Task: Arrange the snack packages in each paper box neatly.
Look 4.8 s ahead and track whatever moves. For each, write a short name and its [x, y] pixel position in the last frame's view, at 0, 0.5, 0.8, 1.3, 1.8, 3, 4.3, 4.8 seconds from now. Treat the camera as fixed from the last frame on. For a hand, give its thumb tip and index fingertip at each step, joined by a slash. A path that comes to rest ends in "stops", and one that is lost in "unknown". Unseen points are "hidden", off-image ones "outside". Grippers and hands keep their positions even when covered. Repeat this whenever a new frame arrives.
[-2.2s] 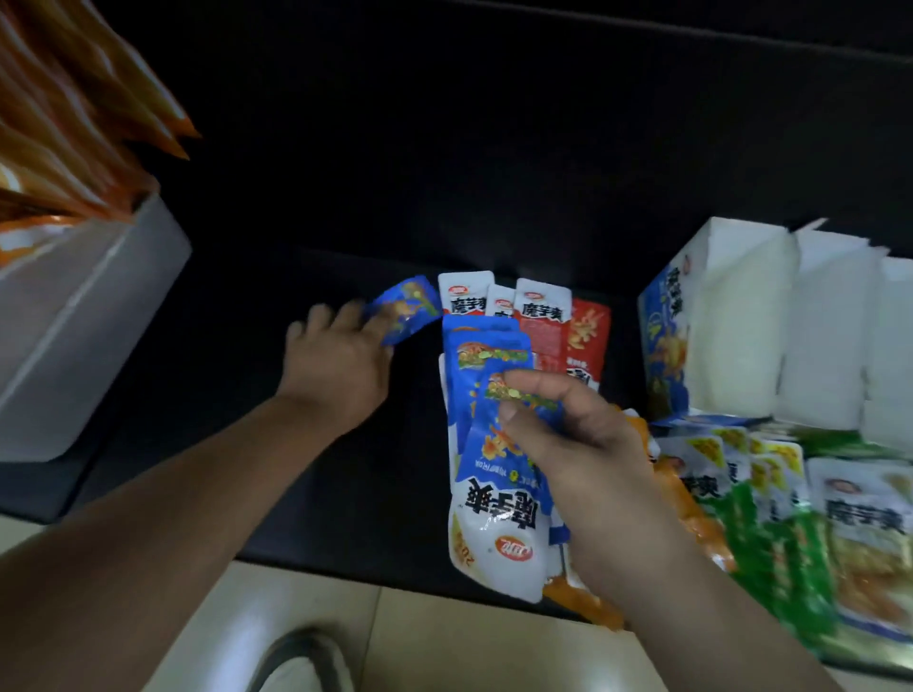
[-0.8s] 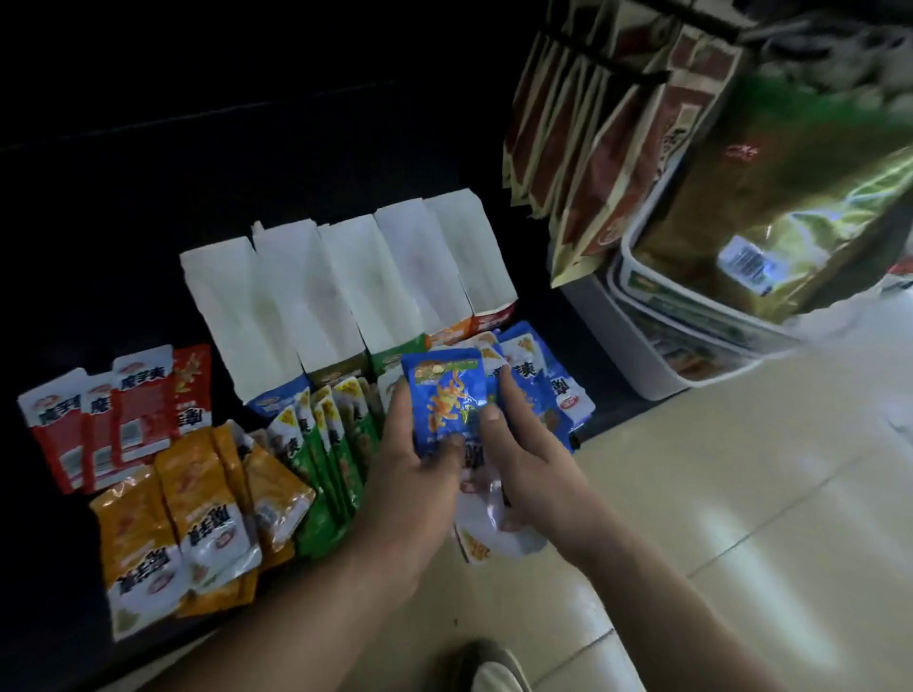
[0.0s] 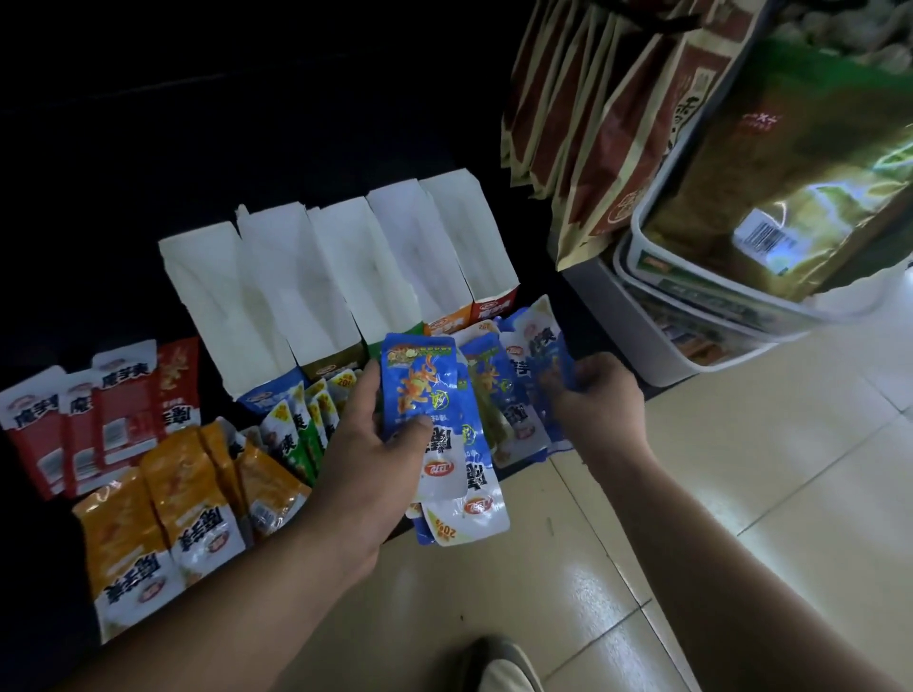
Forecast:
stack of blue snack packets: [435, 432] [364, 414] [265, 368] [226, 327] [212, 334] [236, 342] [244, 352] [244, 352]
bunch of blue snack packets: [516, 385] [520, 389] [520, 389] [520, 389] [520, 389] [520, 389] [530, 379] [547, 388]
left hand: [425, 415]/[400, 353] [337, 393]/[346, 379] [233, 355]/[236, 325] [197, 322]/[183, 289] [189, 329]/[173, 316] [148, 317]/[159, 304] [539, 455]/[541, 381] [551, 458]/[553, 390]
right hand: [542, 373]/[567, 381] [407, 385]/[394, 365] [268, 327]/[237, 326] [210, 317]/[211, 327] [221, 326]/[226, 317] [253, 336]/[229, 344] [558, 397]/[566, 381] [561, 393]/[585, 389]

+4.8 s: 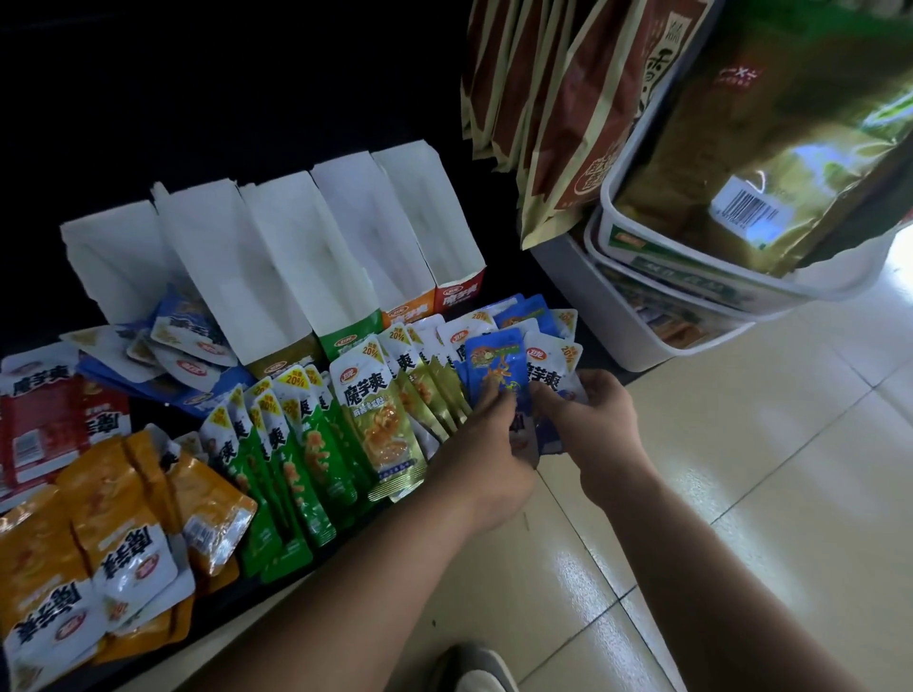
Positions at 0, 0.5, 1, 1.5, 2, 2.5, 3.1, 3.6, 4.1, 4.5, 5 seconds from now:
bunch of blue snack packets: [516, 378] [532, 352] [483, 362] [310, 377] [115, 380] [110, 325] [131, 327] [137, 333] stops
small stack of blue snack packets: [531, 314] [531, 314] [531, 314] [531, 314] [531, 314] [531, 314] [531, 314] [531, 314] [519, 345] [549, 384] [384, 350]
left hand: [521, 454]/[523, 380] [515, 381]/[520, 333] [470, 376]/[471, 311] [286, 365]/[241, 278] [74, 380]/[7, 290] [77, 304]/[34, 235] [21, 251]/[52, 265] [188, 372]/[205, 334] [504, 394]/[521, 367] [550, 396]/[550, 371] [390, 381]/[375, 340]
right hand: [531, 384]/[557, 378] [552, 354]/[561, 353] [517, 374]/[520, 348] [329, 348]/[378, 270] [130, 350]/[205, 267] [112, 303]/[129, 334] [135, 290]/[129, 321] [276, 323]/[258, 340] [537, 371]/[530, 370] [566, 398]/[563, 393] [399, 383]/[416, 331]

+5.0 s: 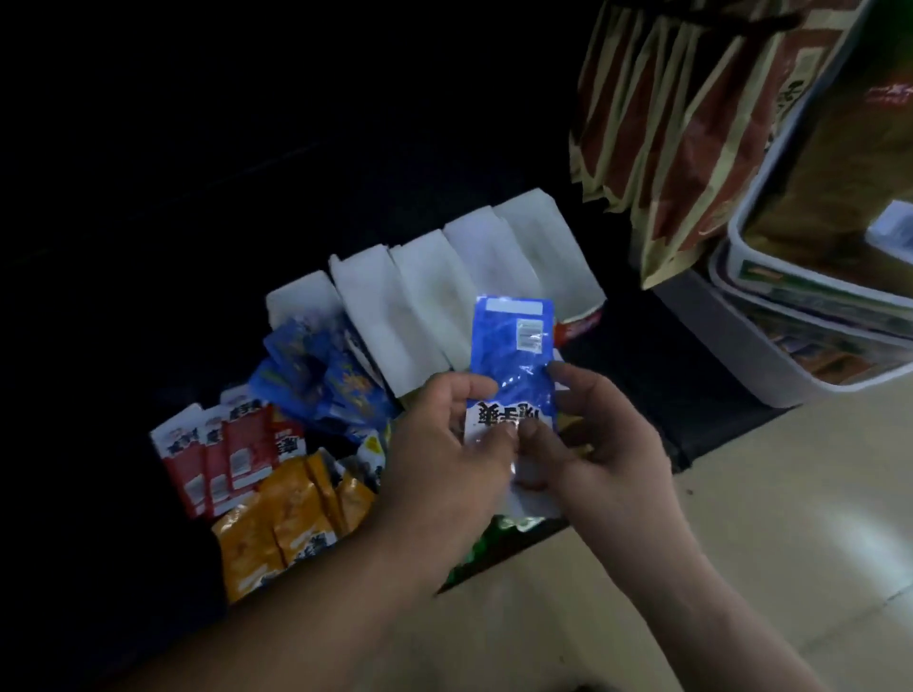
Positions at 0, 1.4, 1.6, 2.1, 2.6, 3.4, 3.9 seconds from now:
small stack of blue snack packets: [511, 392] [304, 331] [303, 335] stops
stack of orange snack packets: [285, 521] [285, 521] [285, 521] [268, 544] [253, 540] [258, 537] [265, 529]
left hand: [515, 419]/[502, 383] [297, 349]/[290, 328] [288, 348]/[272, 304] [253, 577]/[250, 537] [265, 559]/[232, 524] [279, 545]/[229, 511] [275, 545]/[215, 494]
right hand: [522, 421]/[538, 374] [348, 386]/[338, 366] [359, 444]/[345, 428] [273, 556]/[292, 528] [270, 574]/[260, 528] [299, 577]/[303, 494] [301, 557]/[308, 498]

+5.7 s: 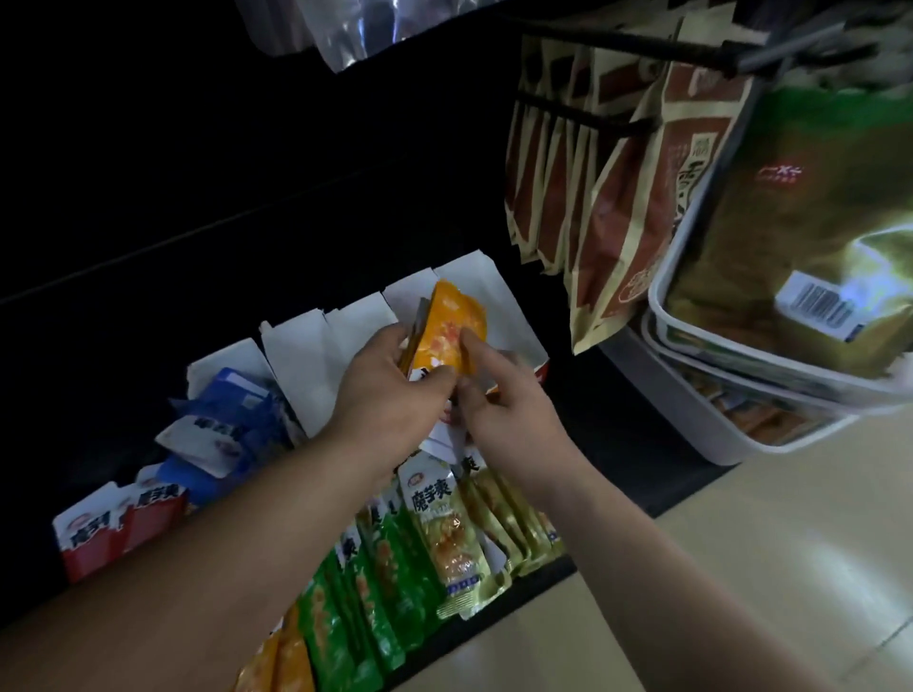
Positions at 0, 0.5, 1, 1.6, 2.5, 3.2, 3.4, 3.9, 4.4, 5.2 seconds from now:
stack of orange snack packets: [445, 350] [432, 372] [454, 368] [464, 364] stops
small stack of orange snack packets: [278, 659] [278, 659] [278, 659] [278, 659] [231, 657] [273, 634] [360, 488] [429, 338] [430, 320] [430, 320]
stack of green snack packets: [349, 606] [349, 606] [349, 606] [349, 606] [349, 606] [349, 606] [349, 606] [349, 606] [349, 606] [354, 586]
right hand: [463, 375]/[471, 320] [456, 386]/[422, 384] [488, 389]/[465, 360] [352, 558]/[346, 558] [262, 667]/[255, 607] [290, 579]/[296, 507] [397, 461]/[412, 421] [486, 393]/[472, 393] [426, 502]/[412, 508] [362, 582]/[368, 531]

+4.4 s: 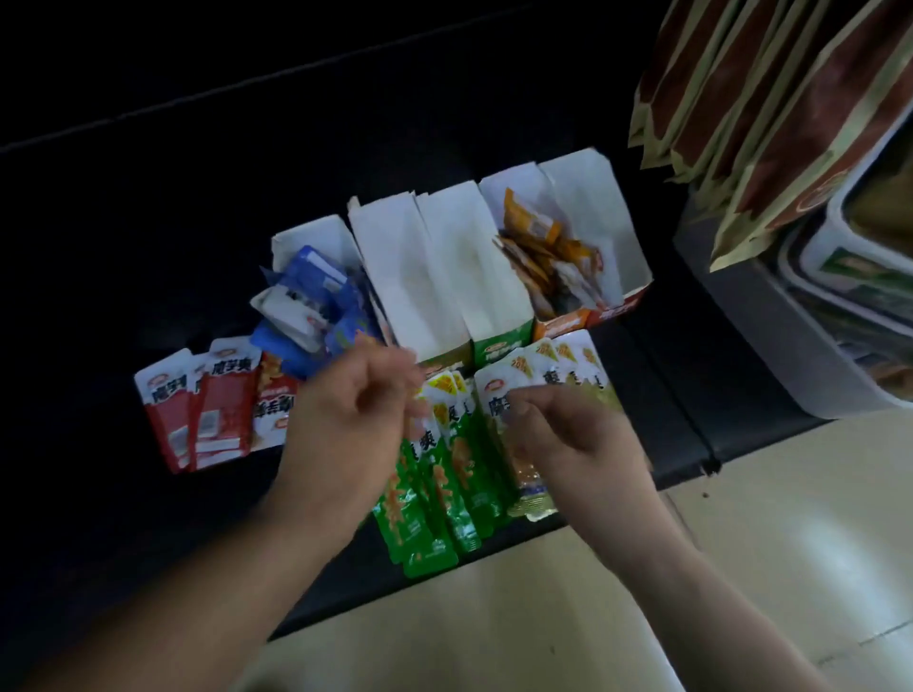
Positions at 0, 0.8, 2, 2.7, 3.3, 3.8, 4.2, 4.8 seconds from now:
stack of green snack packets: [428, 485] [397, 478] [464, 280] [477, 309] [485, 302] stops
stack of green snack packets: [471, 457] [471, 457] [471, 457] [471, 457] [425, 478] [406, 496] [365, 495] [383, 516]
bunch of gold snack packets: [549, 399] [549, 399] [549, 399] [549, 399] [549, 399] [549, 399] [510, 423] [488, 442]
left hand: [393, 384]/[423, 367] [443, 495]/[415, 480] [481, 271]/[476, 267] [459, 286]/[451, 269] [405, 497]/[392, 465] [406, 476]/[391, 457] [376, 480]/[347, 450] [388, 506]/[380, 484]
right hand: [521, 405]/[506, 409] [439, 473]/[447, 427] [498, 269]/[484, 256] [508, 308]/[498, 293] [452, 465]/[441, 439] [420, 502]/[409, 456] [475, 469]/[453, 441] [500, 476]/[473, 445]

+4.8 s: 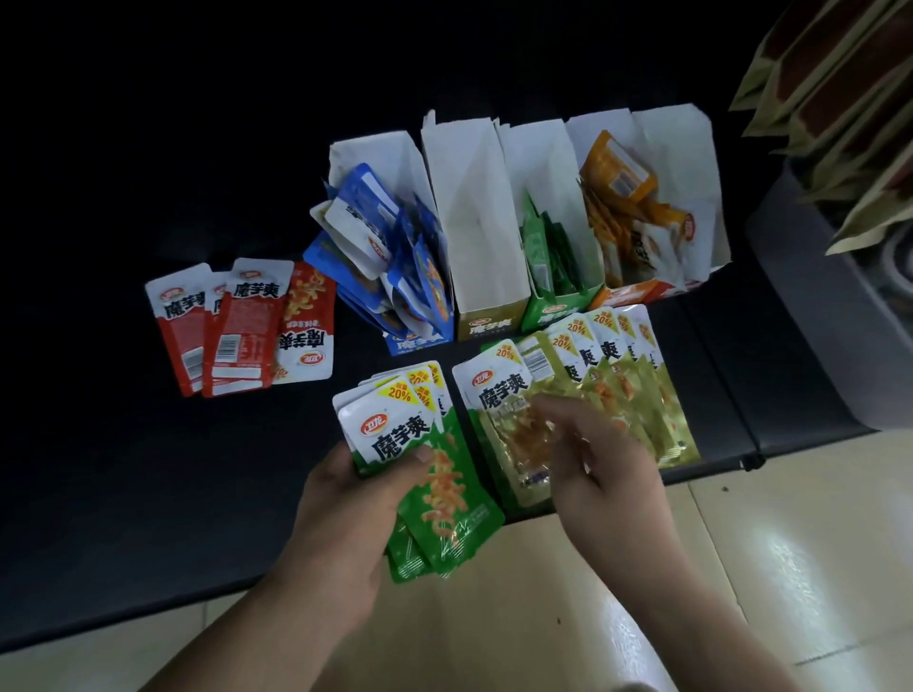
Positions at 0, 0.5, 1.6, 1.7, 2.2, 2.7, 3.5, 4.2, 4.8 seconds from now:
stack of green snack packets: [417, 468] [508, 453] [540, 221] [536, 210] stops
bunch of gold snack packets: [578, 402] [688, 388] [688, 388] [688, 388] [621, 400] [585, 396] [572, 405] [608, 400] [629, 395]
single green snack packet: hidden hidden hidden hidden hidden hidden [489, 350] [492, 414] [463, 428]
left hand: [436, 458]/[427, 433] [529, 407]/[530, 358] [594, 155]/[577, 146] [591, 120]/[569, 123] [523, 465]/[520, 420] [505, 461]/[454, 394] [531, 443]/[529, 413] [495, 473]/[483, 427] [459, 453]/[446, 455]
right hand: [559, 442]/[533, 406] [545, 441]/[531, 413] [659, 271]/[641, 260] [675, 290]/[653, 282] [619, 443]/[592, 412] [552, 473]/[531, 434] [579, 432]/[606, 379] [579, 425]/[557, 397] [561, 417]/[553, 384]

